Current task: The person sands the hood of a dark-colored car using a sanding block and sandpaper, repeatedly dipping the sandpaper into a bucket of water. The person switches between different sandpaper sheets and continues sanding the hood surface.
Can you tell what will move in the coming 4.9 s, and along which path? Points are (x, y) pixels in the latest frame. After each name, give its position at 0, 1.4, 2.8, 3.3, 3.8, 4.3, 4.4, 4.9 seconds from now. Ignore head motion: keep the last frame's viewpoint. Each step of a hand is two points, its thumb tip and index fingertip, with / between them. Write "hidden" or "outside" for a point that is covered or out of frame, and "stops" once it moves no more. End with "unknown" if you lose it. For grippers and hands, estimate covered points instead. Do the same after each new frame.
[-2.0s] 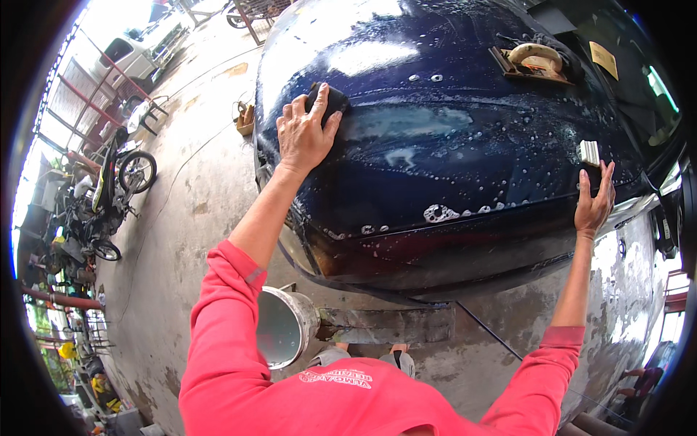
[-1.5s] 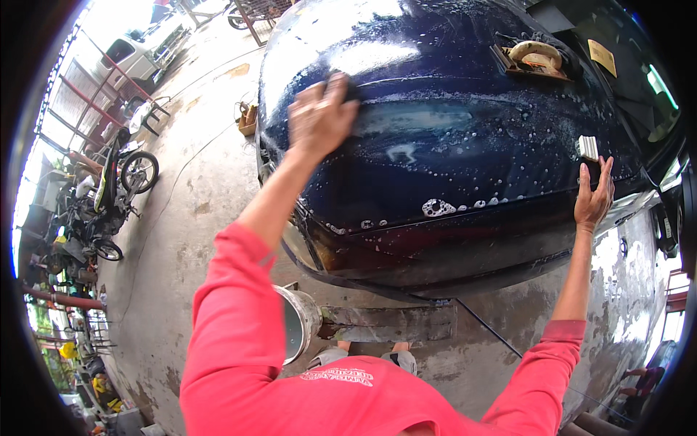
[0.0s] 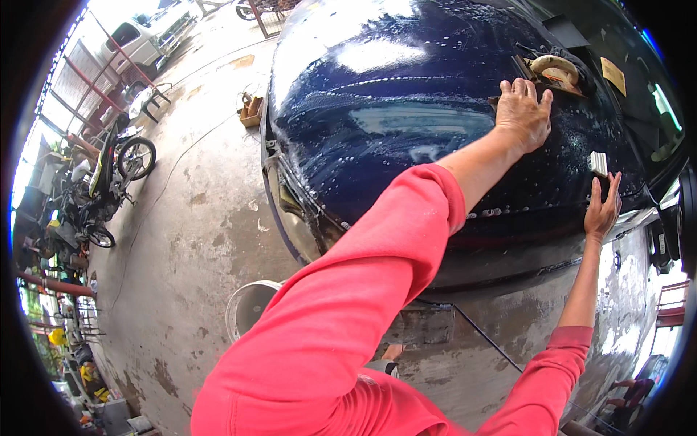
sanding block wrapped in black sandpaper: (516, 105) (342, 170) (459, 154) (349, 161) (395, 161) (516, 159) (406, 153) (525, 140)
left hand: (539, 124)/(539, 92) (374, 186)/(399, 147) (458, 181)/(482, 143) (363, 184)/(380, 142) (405, 187)/(425, 149) (509, 180)/(524, 143) (410, 176)/(427, 134) (528, 175)/(537, 139)
right hand: (598, 179)/(620, 169) (596, 181)/(618, 174) (599, 181)/(619, 173) (598, 181)/(619, 174) (599, 181)/(618, 173) (597, 180)/(616, 171) (597, 180)/(617, 172) (574, 182)/(602, 175)

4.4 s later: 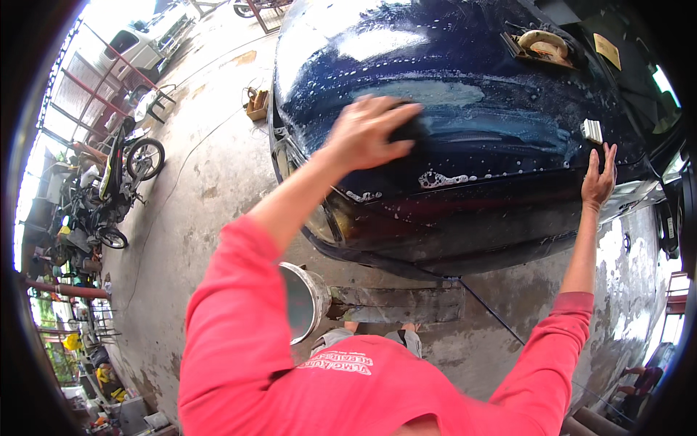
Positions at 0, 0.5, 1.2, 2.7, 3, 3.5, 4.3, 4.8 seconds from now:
sanding block wrapped in black sandpaper: (403, 126) (517, 110) (284, 301) (282, 303) (288, 302) (273, 292) (282, 249) (293, 207)
left hand: (409, 147)/(421, 108) (522, 143)/(529, 109) (282, 288)/(284, 279) (252, 283)/(281, 284) (262, 290)/(284, 289) (259, 291)/(276, 282) (296, 298)/(288, 296) (301, 224)/(296, 189)
right hand: (595, 150)/(614, 142) (570, 150)/(597, 143) (321, 210)/(334, 170) (286, 294)/(286, 290) (293, 291)/(296, 288) (264, 308)/(274, 276) (390, 246)/(400, 218) (520, 161)/(544, 132)

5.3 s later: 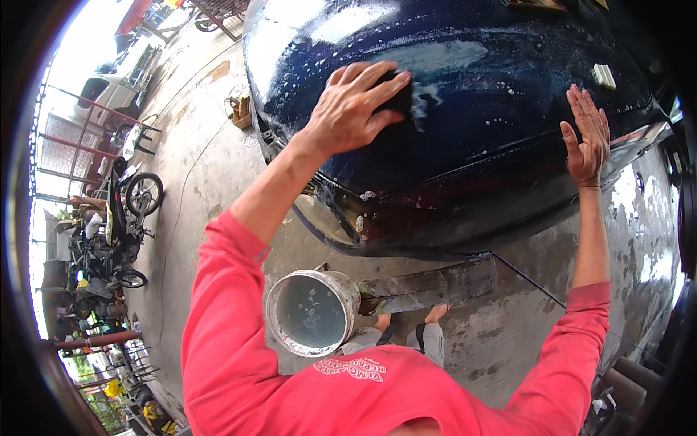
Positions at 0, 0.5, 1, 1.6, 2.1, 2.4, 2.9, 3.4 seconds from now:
sanding block wrapped in black sandpaper: (391, 96) (420, 98) (464, 78) (453, 61) (483, 115) (380, 101) (368, 106) (395, 104)
left hand: (383, 122)/(399, 81) (411, 126)/(423, 81) (486, 91)/(472, 53) (466, 110)/(404, 76) (319, 286)/(293, 278) (349, 316)/(329, 315) (342, 308)/(341, 317) (342, 309)/(344, 317)
right hand: (563, 121)/(570, 90) (566, 118)/(570, 90) (548, 98)/(552, 80) (435, 81)/(445, 45) (483, 142)/(460, 90) (400, 128)/(364, 89) (383, 128)/(350, 93) (412, 125)/(372, 93)

